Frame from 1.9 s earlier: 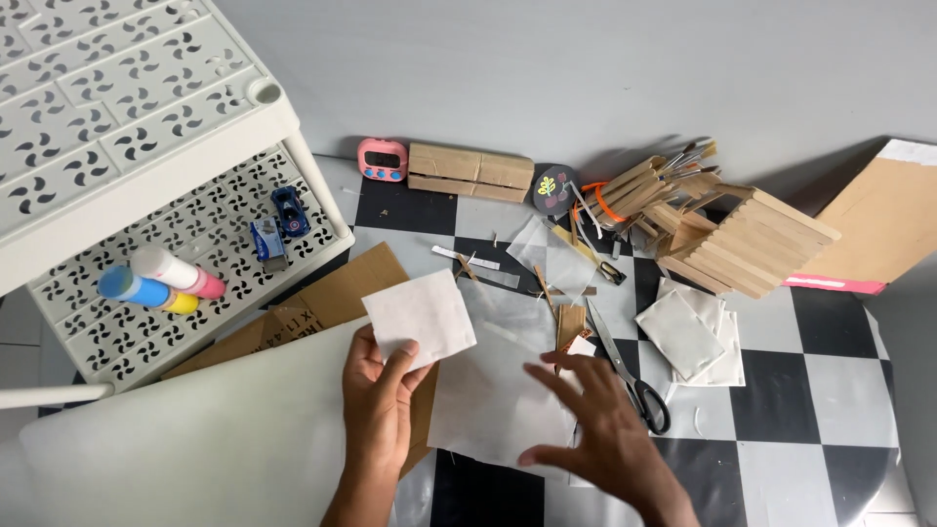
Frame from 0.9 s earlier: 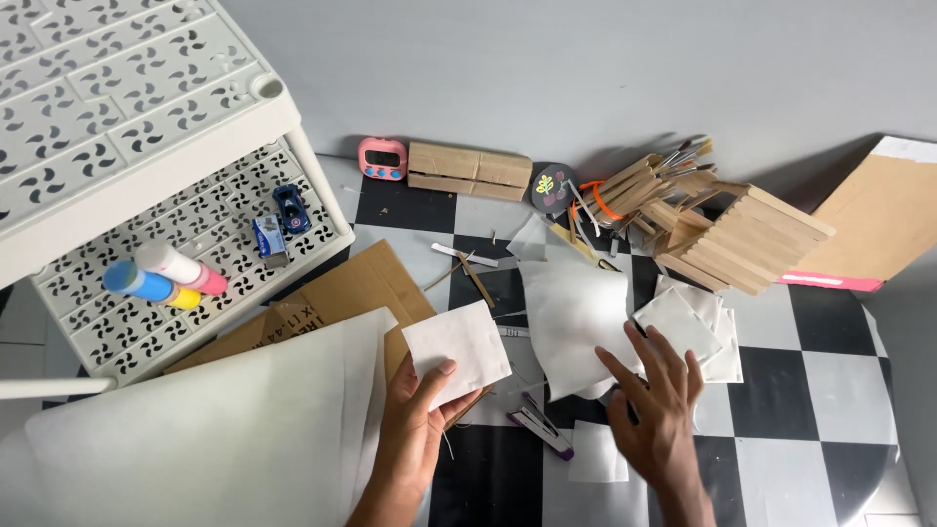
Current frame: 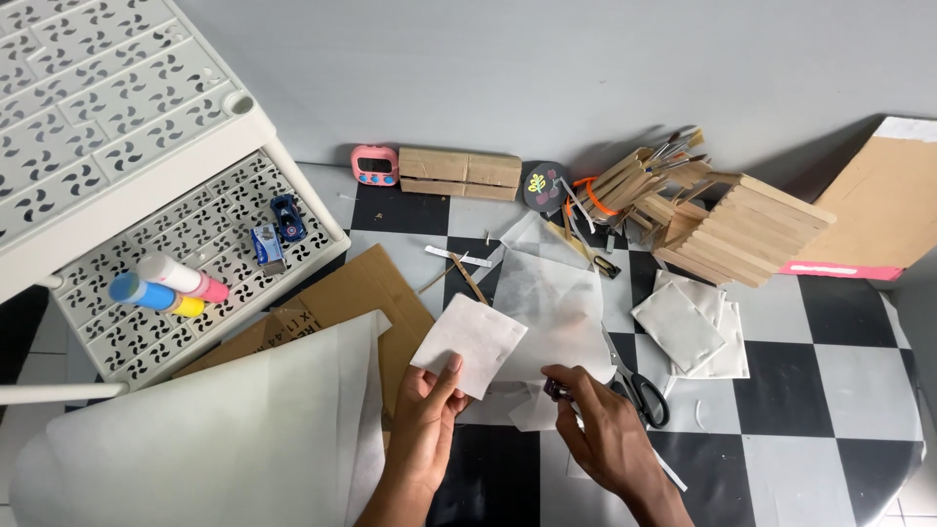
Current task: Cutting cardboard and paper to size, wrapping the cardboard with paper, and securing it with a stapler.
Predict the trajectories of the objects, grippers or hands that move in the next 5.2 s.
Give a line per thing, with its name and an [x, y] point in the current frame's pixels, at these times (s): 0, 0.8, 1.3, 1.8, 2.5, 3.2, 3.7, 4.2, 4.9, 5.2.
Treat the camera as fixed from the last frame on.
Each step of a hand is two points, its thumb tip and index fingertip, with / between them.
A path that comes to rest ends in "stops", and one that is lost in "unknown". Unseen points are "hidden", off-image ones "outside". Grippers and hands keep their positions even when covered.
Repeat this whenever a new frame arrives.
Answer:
white paper-wrapped cardboard square: [470, 346] [513, 339] [490, 329] [505, 341] [504, 346] [496, 352] [493, 353] [499, 346] [493, 347] [489, 346]
small purple stapler: [559, 394] [582, 360] [555, 378] [541, 391] [523, 393] [514, 395] [509, 395] [513, 384] [514, 386] [531, 383]
left hand: [454, 364]/[457, 354] [507, 383]/[509, 367] [493, 369]/[487, 341] [509, 383]/[503, 365] [503, 383]/[498, 377] [495, 387]/[490, 369] [493, 386]/[486, 371] [520, 406]/[507, 371] [484, 376]/[487, 363] [474, 372]/[474, 385]
right hand: [564, 407]/[548, 371] [555, 359]/[565, 341] [572, 372]/[560, 307] [540, 390]/[533, 353] [518, 402]/[519, 355] [507, 404]/[510, 359] [504, 403]/[506, 371] [508, 388]/[508, 356] [509, 398]/[515, 359] [524, 390]/[531, 357]

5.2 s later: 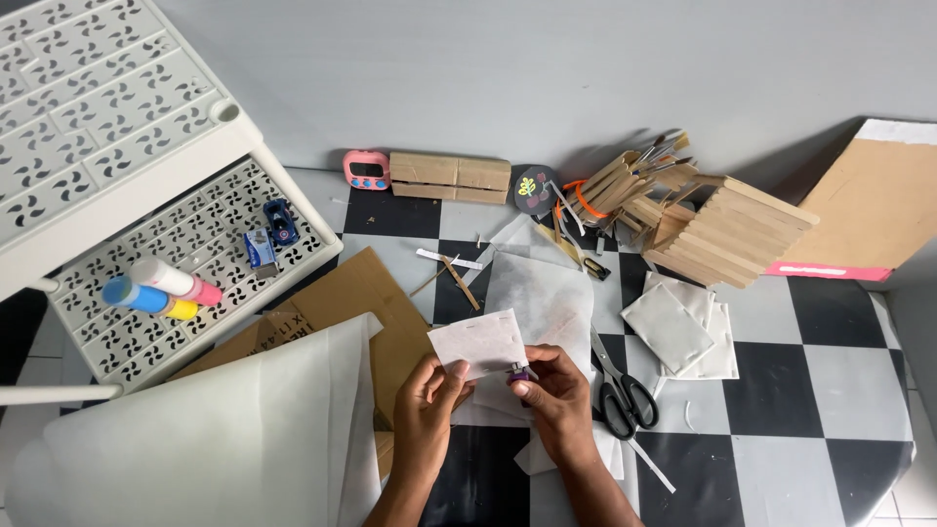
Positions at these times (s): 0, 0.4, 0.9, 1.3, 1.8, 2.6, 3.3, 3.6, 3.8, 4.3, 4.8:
white paper-wrapped cardboard square: [479, 344] [475, 340] [476, 340] [479, 341] [481, 351] [502, 348] [502, 349] [505, 350] [512, 349] [505, 356] [503, 355]
small purple stapler: [520, 381] [518, 377] [519, 376] [520, 373] [524, 375] [490, 392] stops
left hand: [463, 370]/[464, 383] [459, 369]/[466, 367] [460, 368]/[466, 365] [464, 367]/[470, 369] [462, 367]/[461, 365] [480, 365]/[476, 371] [481, 366]/[479, 372] [482, 366]/[482, 371] [514, 404]/[500, 365] [504, 398]/[496, 377] [481, 378]/[469, 353]
right hand: [513, 388]/[521, 355] [513, 385]/[521, 353] [513, 382]/[519, 352] [515, 379]/[524, 354] [520, 381]/[527, 364] [487, 409]/[492, 367] [486, 405]/[491, 365] [486, 403]/[493, 367] [497, 398]/[501, 366] [495, 398]/[498, 374] [489, 405]/[494, 374]

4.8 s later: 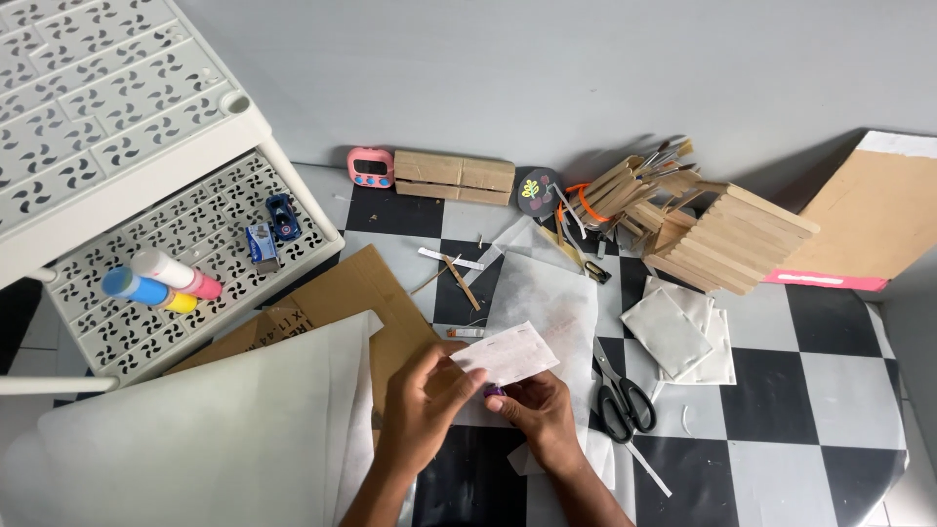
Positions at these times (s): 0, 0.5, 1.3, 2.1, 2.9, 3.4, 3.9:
white paper-wrapped cardboard square: [505, 356] [492, 342] [500, 339] [501, 340] [503, 344] [499, 347] [495, 348]
small purple stapler: [493, 391] [523, 394] [512, 392] [510, 390] [510, 388] stops
left hand: [484, 379]/[472, 354] [471, 381]/[464, 368] [487, 383]/[479, 376] [486, 382]/[483, 376] [484, 383]/[481, 375] [488, 382]/[488, 365] [483, 381]/[483, 364]
right hand: [490, 406]/[495, 374] [519, 394]/[518, 364] [506, 393]/[508, 356] [505, 391]/[507, 354] [504, 388]/[507, 354] [502, 389]/[505, 358] [498, 393]/[501, 359]

